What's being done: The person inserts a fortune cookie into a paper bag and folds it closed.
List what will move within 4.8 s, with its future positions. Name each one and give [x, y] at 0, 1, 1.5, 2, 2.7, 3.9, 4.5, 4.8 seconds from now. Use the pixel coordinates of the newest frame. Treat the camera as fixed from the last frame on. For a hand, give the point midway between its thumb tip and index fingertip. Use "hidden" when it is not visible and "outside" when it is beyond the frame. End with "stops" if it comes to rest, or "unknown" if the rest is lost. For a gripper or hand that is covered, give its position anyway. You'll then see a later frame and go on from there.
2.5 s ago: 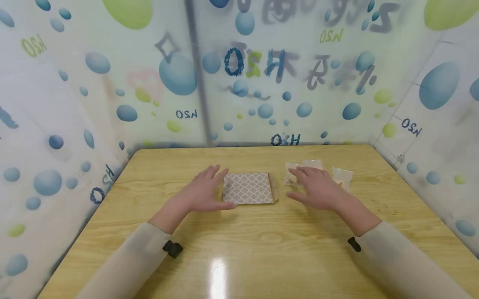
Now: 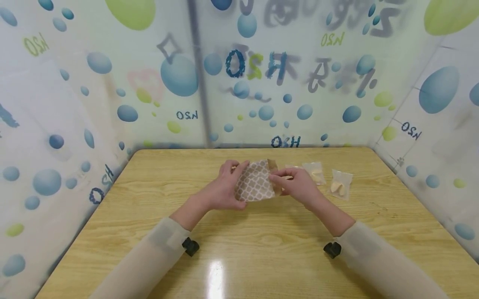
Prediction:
wrapped fortune cookie: [340, 184] [340, 184] [340, 184] [340, 184] [340, 185] [307, 174] [279, 179] [274, 176]
right hand: [266, 178] [266, 173] [268, 178] [295, 172] [335, 180] [305, 170] [275, 172] [271, 173]

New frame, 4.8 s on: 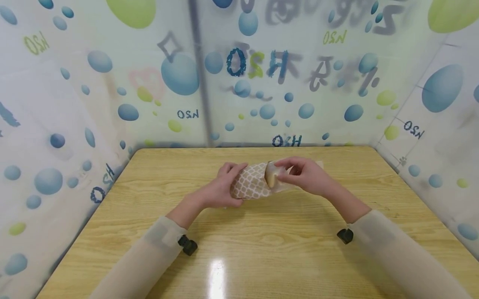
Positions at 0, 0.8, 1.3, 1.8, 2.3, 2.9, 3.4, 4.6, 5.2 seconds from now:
wrapped fortune cookie: [317, 172] [317, 172] [317, 172] [317, 172] [317, 173] [319, 162] [291, 171] [276, 174] [272, 173]
right hand: [272, 172] [274, 172] [269, 176] [304, 161] [309, 171] [313, 161] [290, 168] [268, 173] [270, 172]

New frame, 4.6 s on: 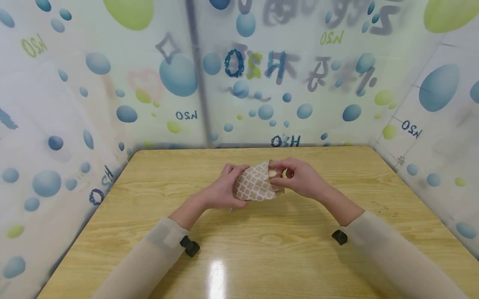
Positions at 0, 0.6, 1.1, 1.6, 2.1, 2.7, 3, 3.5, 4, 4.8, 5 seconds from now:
wrapped fortune cookie: hidden hidden hidden [294, 177] [293, 183] [297, 184] [297, 177] [285, 171] [274, 175] [269, 174] [267, 177]
right hand: [267, 174] [268, 172] [268, 171] [291, 172] [285, 185] [287, 181] [288, 173] [284, 163] [273, 164] [266, 167] [263, 169]

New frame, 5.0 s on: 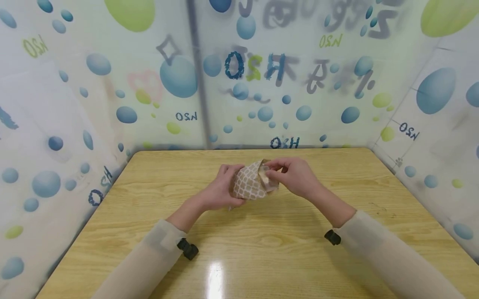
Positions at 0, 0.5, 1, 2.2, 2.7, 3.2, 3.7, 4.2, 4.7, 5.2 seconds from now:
patterned paper bag: [251, 181] [253, 182] [253, 182] [249, 168] [260, 182] [260, 191] stops
wrapped fortune cookie: [267, 178] [268, 182] [267, 180] [257, 160] [261, 173] hidden hidden hidden hidden hidden
left hand: [240, 184] [242, 184] [243, 184] [240, 177] [251, 174] [252, 178] [250, 176] [253, 186] [251, 187] [246, 174]
right hand: [263, 170] [262, 172] [264, 175] [266, 163] [264, 174] [266, 180] [268, 173] [267, 184] [267, 187] [269, 172]

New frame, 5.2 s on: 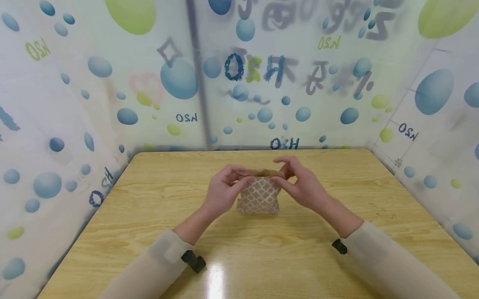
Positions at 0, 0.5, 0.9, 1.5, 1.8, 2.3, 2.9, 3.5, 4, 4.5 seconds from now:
patterned paper bag: [260, 194] [260, 196] [260, 196] [260, 200] [262, 201] [260, 203] [262, 206] [261, 207] [260, 205] [259, 202]
left hand: [246, 174] [250, 179] [250, 181] [249, 182] [246, 180] [247, 184] [255, 182] [250, 181] [246, 180] [244, 177]
right hand: [268, 172] [265, 183] [265, 182] [265, 181] [268, 180] [268, 182] [263, 181] [263, 182] [266, 179] [270, 178]

